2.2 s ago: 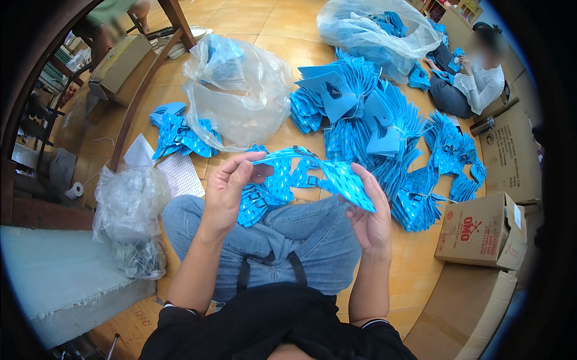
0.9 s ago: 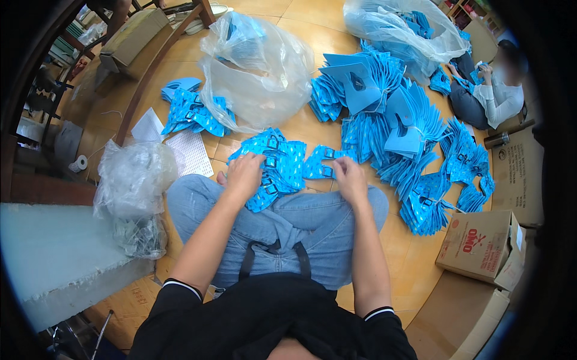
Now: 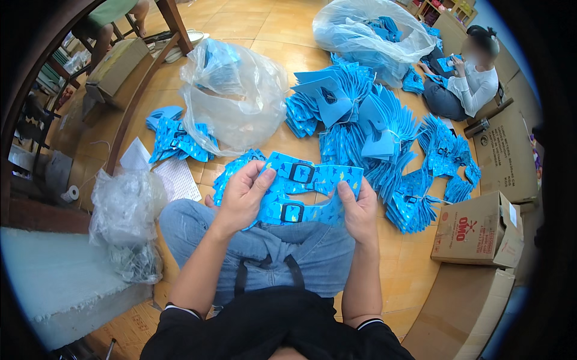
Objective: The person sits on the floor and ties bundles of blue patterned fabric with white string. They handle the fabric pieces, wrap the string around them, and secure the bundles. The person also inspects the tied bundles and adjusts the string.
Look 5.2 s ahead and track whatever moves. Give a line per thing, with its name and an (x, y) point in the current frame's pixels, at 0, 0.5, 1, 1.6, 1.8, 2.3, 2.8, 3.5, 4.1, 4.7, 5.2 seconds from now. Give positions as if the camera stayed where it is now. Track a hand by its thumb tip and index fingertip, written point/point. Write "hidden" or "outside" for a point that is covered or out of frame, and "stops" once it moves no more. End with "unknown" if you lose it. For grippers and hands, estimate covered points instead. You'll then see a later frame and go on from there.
blue patterned piece with two buckles: (305, 191) (285, 195) (286, 194) (297, 186) (298, 188) (305, 170) (302, 168) (329, 144) (315, 171) (306, 173) (306, 173)
blue patterned piece with two buckles: hidden hidden hidden (262, 166) (262, 166) (262, 166) (262, 166) (262, 166) (262, 166) (248, 177) (292, 178)
left hand: (273, 172)/(284, 174) (247, 178)/(251, 184) (250, 185)/(255, 181) (252, 186)/(257, 177) (255, 188)/(257, 176) (242, 182)/(253, 169) (234, 180)/(250, 172) (281, 159)/(279, 141) (295, 191)/(291, 179) (252, 202)/(252, 181) (256, 196)/(243, 165)
right hand: (341, 179)/(336, 175) (318, 187)/(315, 182) (321, 189)/(318, 188) (328, 200)/(331, 188) (334, 199)/(337, 186) (363, 184)/(337, 174) (362, 184)/(337, 170) (361, 147)/(360, 136) (338, 176)/(340, 174) (321, 173)/(323, 172) (335, 194)/(331, 183)

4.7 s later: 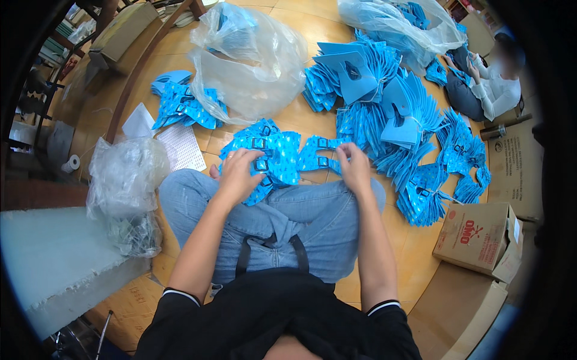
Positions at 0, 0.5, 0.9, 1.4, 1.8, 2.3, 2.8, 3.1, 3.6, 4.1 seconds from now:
blue patterned piece with two buckles: (265, 155) (319, 162) (318, 197) (325, 192) (326, 186) (317, 163) (306, 170) (313, 166) (313, 180) (320, 176)
left hand: (261, 176)/(263, 153) (268, 173)/(255, 137) (258, 169)/(256, 155) (259, 168)/(257, 157) (259, 169)/(257, 156) (249, 166)/(258, 164) (234, 153)/(244, 176) (242, 160)/(254, 161) (276, 165)/(281, 148) (276, 170)/(280, 164)
right hand: (337, 152)/(339, 151) (354, 179)/(350, 165) (346, 186)/(349, 174) (344, 187)/(349, 175) (344, 185)/(346, 174) (371, 180)/(354, 162) (375, 182)/(350, 170) (381, 183)/(359, 172) (356, 182)/(355, 164) (353, 183)/(355, 175)

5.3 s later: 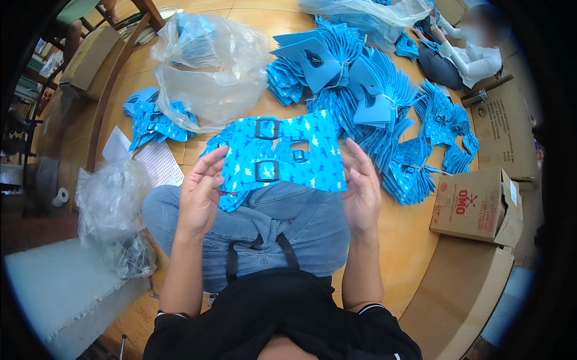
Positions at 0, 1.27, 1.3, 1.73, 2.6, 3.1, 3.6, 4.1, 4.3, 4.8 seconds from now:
blue patterned piece with two buckles: (278, 153) (282, 158) (292, 155) stops
blue patterned piece with two buckles: hidden (228, 164) (227, 163) (266, 151) (293, 159) (265, 160) (274, 144) (258, 153) (257, 177) (265, 170)
left hand: (223, 177)/(228, 148) (235, 178)/(230, 160) (235, 177)/(230, 159) (251, 171)/(238, 139) (236, 146)/(240, 136) (233, 137)/(246, 131) (217, 135)/(228, 133) (229, 155)/(240, 126) (232, 162)/(229, 120) (273, 177)/(272, 147)
right hand: (355, 170)/(346, 142) (323, 139)/(327, 133) (322, 141)/(325, 134) (318, 159)/(313, 147) (351, 152)/(352, 143) (339, 145)/(326, 148) (370, 149)/(352, 126) (366, 162)/(355, 127) (346, 171)/(354, 132) (297, 176)/(301, 153)

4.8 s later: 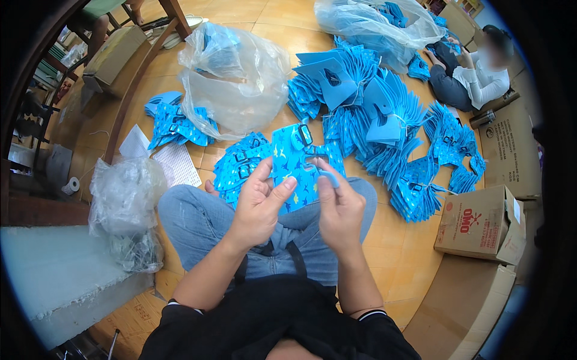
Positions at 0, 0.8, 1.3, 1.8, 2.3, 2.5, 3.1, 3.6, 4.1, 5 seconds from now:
blue patterned piece with two buckles: (298, 164) (316, 183) (315, 148) (324, 138) (323, 154) (316, 153) stops
blue patterned piece with two buckles: (245, 164) (245, 164) (245, 164) (245, 164) (245, 164) (245, 164) (254, 153) (300, 146) (295, 142) (309, 135)
left hand: (293, 181)/(293, 154) (297, 204)/(310, 182) (260, 158)/(258, 144) (262, 174)/(267, 145) (285, 170)/(284, 164) (282, 178)/(281, 172) (257, 172)/(254, 153) (242, 130)/(251, 123) (239, 117)/(251, 119) (247, 119)/(256, 115)
right hand: (314, 183)/(318, 163) (333, 173)/(322, 164) (360, 169)/(353, 158) (369, 165)/(363, 154) (346, 160)/(346, 157) (346, 163)/(344, 160) (361, 154)/(361, 150) (359, 158)/(348, 152) (357, 147)/(348, 148) (376, 146)/(369, 137)

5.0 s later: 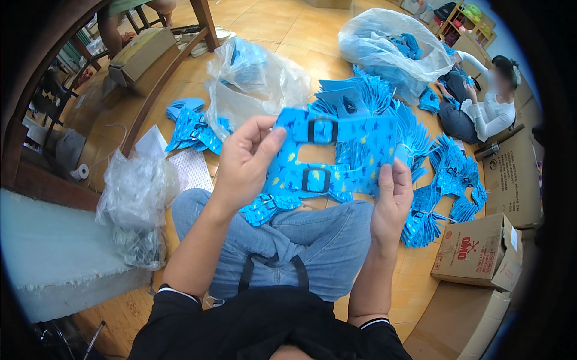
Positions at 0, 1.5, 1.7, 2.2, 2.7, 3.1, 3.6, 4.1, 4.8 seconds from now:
blue patterned piece with two buckles: (329, 155) (305, 142) (310, 140) (329, 150) stops
left hand: (279, 133)/(287, 131) (276, 138)/(283, 117) (293, 146)/(298, 122) (332, 180)/(326, 144) (334, 187)/(325, 147) (331, 184)/(321, 145) stops
right hand: (386, 169)/(380, 161) (340, 191)/(338, 179) (327, 196)/(328, 181) (346, 179)/(349, 165) (352, 186)/(355, 179) (348, 179)/(349, 170) (344, 184)/(349, 177) (347, 182)/(353, 173) (350, 180)/(351, 170)

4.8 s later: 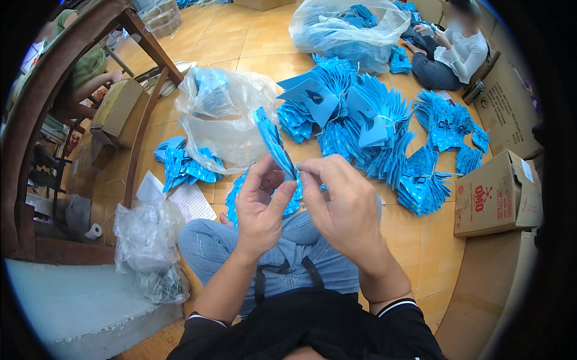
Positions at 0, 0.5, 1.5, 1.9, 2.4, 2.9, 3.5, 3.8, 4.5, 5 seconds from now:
blue patterned piece with two buckles: (280, 153) (269, 150) (280, 153) (285, 157) (299, 165) (296, 171) (292, 226) (290, 230) (303, 168) (311, 168)
left hand: (294, 188)/(278, 153) (279, 179)/(273, 151) (291, 187)/(281, 156) (292, 186)/(287, 158) (297, 193)/(290, 182) (297, 194)/(287, 185) (291, 205)/(286, 199) (294, 203)/(289, 201) (271, 177)/(276, 174) (281, 186)/(272, 174)
right hand: (308, 176)/(307, 166) (306, 177)/(310, 170) (302, 182)/(303, 176) (299, 192)/(302, 183) (306, 181)/(302, 158) (309, 183)/(303, 165) (321, 201)/(310, 192) (321, 207)/(314, 200) (316, 226)/(312, 198) (314, 215)/(308, 200)

